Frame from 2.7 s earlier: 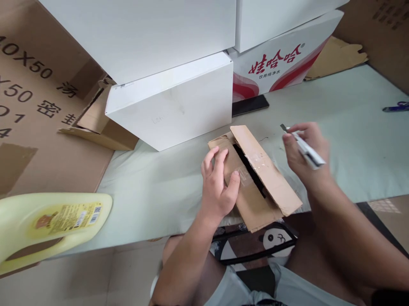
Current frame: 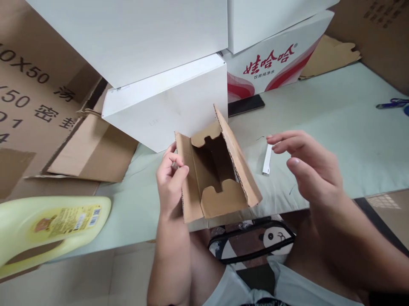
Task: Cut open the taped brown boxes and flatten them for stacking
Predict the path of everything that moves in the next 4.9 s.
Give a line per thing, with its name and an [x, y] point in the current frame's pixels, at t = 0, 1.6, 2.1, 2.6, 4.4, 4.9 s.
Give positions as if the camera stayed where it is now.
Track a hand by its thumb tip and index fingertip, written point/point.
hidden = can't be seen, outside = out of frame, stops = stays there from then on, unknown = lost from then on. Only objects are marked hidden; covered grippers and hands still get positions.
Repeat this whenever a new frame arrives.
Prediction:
small brown cardboard box: [216, 170] [213, 169] [203, 152] [219, 152] [221, 159] [220, 176]
right hand: [283, 159]/[272, 159] [283, 146]/[288, 135] [258, 178]/[268, 147] [260, 150]/[272, 138] [268, 151]/[266, 139] [264, 159]/[259, 146]

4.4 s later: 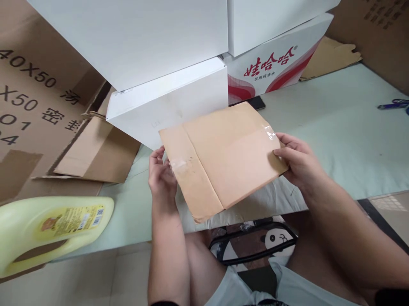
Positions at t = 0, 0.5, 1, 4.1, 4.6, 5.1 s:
small brown cardboard box: [222, 160] [221, 177] [215, 166] [335, 58] stops
right hand: [269, 152]/[266, 140] [265, 160]/[260, 148] [257, 154]/[255, 141] unknown

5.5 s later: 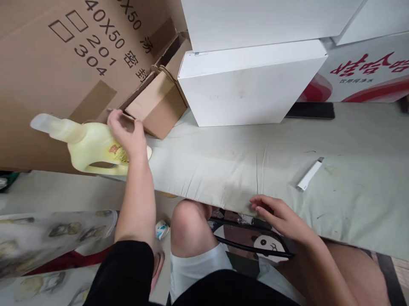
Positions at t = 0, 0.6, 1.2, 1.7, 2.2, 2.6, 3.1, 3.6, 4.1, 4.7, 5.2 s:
small brown cardboard box: [153, 104] [162, 138] [277, 172] [279, 169] [277, 172] [268, 173] [264, 164] [250, 148] [281, 163] [270, 165] [264, 161]
white utility knife: [311, 173] [311, 173] [311, 173] [311, 173] [311, 173] [311, 173] [311, 173] [311, 173] [311, 173] [311, 173] [305, 166]
left hand: [140, 123]/[128, 115] [144, 152]/[138, 154] [241, 174]/[242, 181] [246, 164]/[250, 145] [237, 151]/[237, 166] [236, 176]/[246, 163] [250, 153]/[240, 136] [220, 134]/[213, 135] [264, 173]/[248, 192] [262, 159]/[260, 147] [258, 162]/[250, 145]
right hand: [253, 205]/[248, 206] [254, 208]/[249, 209] [351, 174]/[330, 182] [336, 180]/[344, 137] [340, 175]/[325, 159] [362, 190]/[348, 187] [317, 172]/[309, 175] [305, 171]/[294, 155] [302, 199]/[299, 176] [287, 215]/[276, 208] [295, 177]/[291, 169]

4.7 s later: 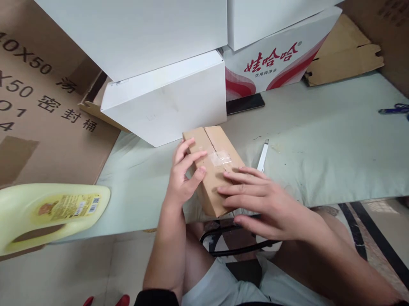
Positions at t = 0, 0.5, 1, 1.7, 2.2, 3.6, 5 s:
small brown cardboard box: [216, 168] [217, 164] [234, 162] [234, 163] [243, 165] [229, 158] [232, 155]
white utility knife: [263, 156] [259, 153] [307, 167] [257, 175] [334, 166] [268, 142] [268, 142]
left hand: [203, 166]/[203, 154] [206, 168]/[198, 154] [228, 172]/[218, 153] [236, 173]/[227, 153] [232, 173]/[224, 153] [211, 165]/[223, 158] [230, 185]/[238, 182]
right hand: [236, 214]/[226, 210] [255, 166]/[251, 160] [297, 157]/[290, 164] [247, 173]/[241, 167] [309, 160]/[301, 153] [239, 193]/[238, 163] [276, 154]/[295, 167]

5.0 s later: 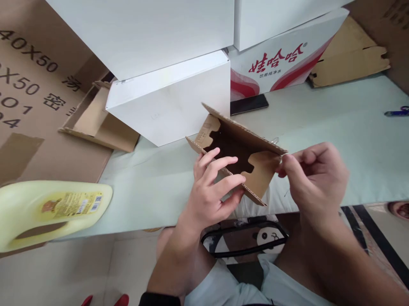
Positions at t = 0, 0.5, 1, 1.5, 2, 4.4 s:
left hand: [234, 185]/[243, 183] [236, 187]/[247, 186] [205, 158]/[195, 141] [196, 156]/[201, 156] [190, 157]/[201, 156] [185, 166]/[173, 170]
right hand: [282, 155]/[301, 167] [275, 169]/[269, 171] [267, 173]/[265, 175] [281, 169]/[269, 175] [276, 171]/[269, 175] unknown

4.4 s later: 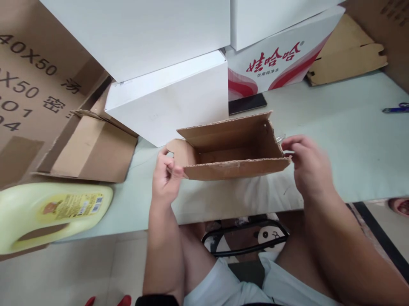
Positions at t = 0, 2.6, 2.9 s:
small brown cardboard box: [229, 151] [230, 139] [230, 137]

